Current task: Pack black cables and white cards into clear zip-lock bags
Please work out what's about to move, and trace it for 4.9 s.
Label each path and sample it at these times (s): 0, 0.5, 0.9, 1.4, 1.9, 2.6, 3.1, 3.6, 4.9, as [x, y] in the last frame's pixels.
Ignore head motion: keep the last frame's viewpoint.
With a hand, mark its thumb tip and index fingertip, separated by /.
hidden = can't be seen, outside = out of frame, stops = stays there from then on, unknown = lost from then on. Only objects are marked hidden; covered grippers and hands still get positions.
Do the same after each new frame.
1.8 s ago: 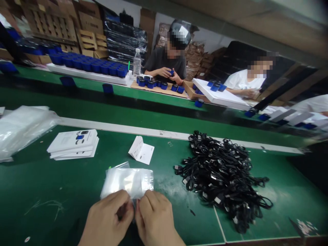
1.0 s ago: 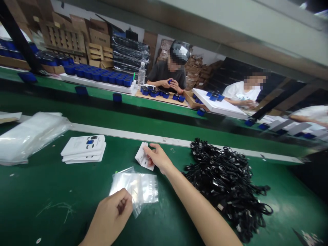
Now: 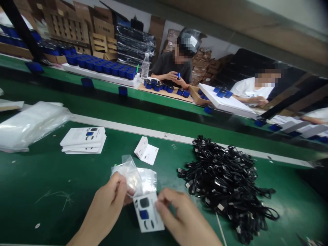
clear zip-lock bag: [128, 175] [125, 165] [133, 168] [135, 173] [139, 184] [142, 190] [135, 188] [129, 185] [134, 187]
folded white card: [148, 212] [132, 209] [140, 202] [145, 209] [144, 207] [145, 197] [135, 185] [127, 186] [131, 188]
left hand: [126, 180]/[125, 193] [120, 173]/[119, 185] [131, 184]/[125, 196] [138, 191]/[132, 205] [143, 195]/[139, 201] [140, 201]/[140, 205] unknown
right hand: [158, 197]/[159, 209] [125, 226]/[129, 213] [152, 216]/[142, 212] [147, 224]/[142, 225] [148, 222]/[144, 222] [149, 210]/[148, 219] [147, 201]/[149, 203] [174, 180]/[176, 176] [170, 193]/[164, 193]

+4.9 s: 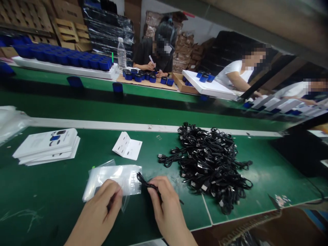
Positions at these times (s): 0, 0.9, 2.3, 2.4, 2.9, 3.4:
clear zip-lock bag: [114, 187] [113, 187] [117, 209] [117, 210] [123, 203] [129, 208]
folded white card: [110, 189] [110, 187] [115, 216] [116, 217] [123, 206] [128, 221]
coiled black USB cable: [149, 186] [128, 204] [111, 205] [113, 206] [121, 205] [130, 209]
left hand: [122, 192]/[120, 200] [118, 203]/[122, 203] unknown
right hand: [153, 186]/[146, 187] [128, 203]/[131, 204] [133, 199]/[132, 193] [134, 200]/[136, 197] [142, 192]/[145, 206] [128, 199]/[128, 196]

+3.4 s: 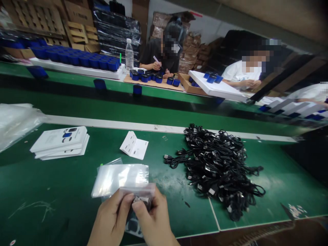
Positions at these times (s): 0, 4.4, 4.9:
right hand: [136, 198]/[135, 195] [145, 187]/[144, 176] [131, 195]/[126, 189]

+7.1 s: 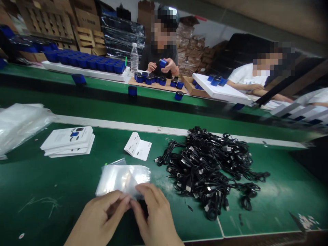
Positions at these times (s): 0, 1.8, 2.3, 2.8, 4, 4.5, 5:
clear zip-lock bag: [129, 187] [131, 188] [121, 186] [112, 183] [127, 173] [128, 177] [129, 196]
folded white card: hidden hidden [135, 147] [141, 147] [139, 193] [134, 185] [130, 196]
left hand: [130, 198]/[124, 214] [114, 197]/[107, 217] unknown
right hand: [135, 199]/[132, 194] [143, 196]/[145, 209] [127, 137]/[136, 132] [145, 143]/[147, 151] [141, 200]/[136, 211] [145, 202]/[143, 217] [133, 200]/[133, 203]

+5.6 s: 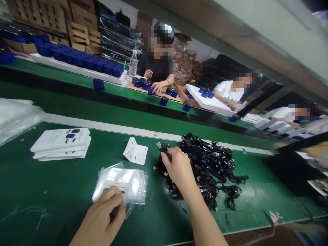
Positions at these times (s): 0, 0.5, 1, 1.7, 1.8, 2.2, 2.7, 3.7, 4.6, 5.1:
clear zip-lock bag: [118, 191] [118, 191] [119, 198] [126, 214] [127, 211] [133, 222] [136, 219] [138, 214] [135, 231] hidden
folded white card: [116, 191] [116, 191] [115, 197] [123, 225] [127, 219] [134, 227] [138, 223] [138, 218] [135, 235] hidden
coiled black USB cable: [166, 151] [142, 199] [130, 203] [120, 206] [122, 208] [129, 222] [134, 220] [136, 216] [133, 233] hidden
left hand: [124, 199]/[121, 216] [125, 203]/[129, 205] [126, 212]/[130, 216] [132, 202]/[128, 197] [134, 200]/[129, 199] [132, 195]/[128, 204] [132, 197]/[129, 207] [135, 199]/[135, 205] [133, 208]/[135, 219] unknown
right hand: [164, 155]/[163, 160] [138, 200]/[141, 207] [139, 210]/[138, 228] [146, 212]/[144, 197] [143, 211]/[144, 205] [150, 203]/[153, 216] [150, 197]/[152, 208] [150, 197]/[148, 205] [139, 212]/[137, 223] [127, 203]/[120, 200]

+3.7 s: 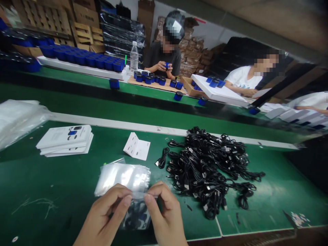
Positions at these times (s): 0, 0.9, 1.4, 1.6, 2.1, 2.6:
clear zip-lock bag: [136, 210] [133, 227] hidden hidden hidden hidden
folded white card: [136, 215] [133, 232] hidden hidden hidden hidden
coiled black USB cable: [134, 213] [131, 229] hidden hidden hidden hidden
clear zip-lock bag: hidden hidden [125, 180] [121, 184] [127, 194] [126, 192]
left hand: [133, 195]/[134, 201] [132, 204]/[134, 215] unknown
right hand: [149, 194]/[147, 202] [138, 208]/[136, 220] [128, 198]/[122, 195] [129, 196]/[122, 201] [148, 189]/[150, 177] [128, 207]/[135, 216]

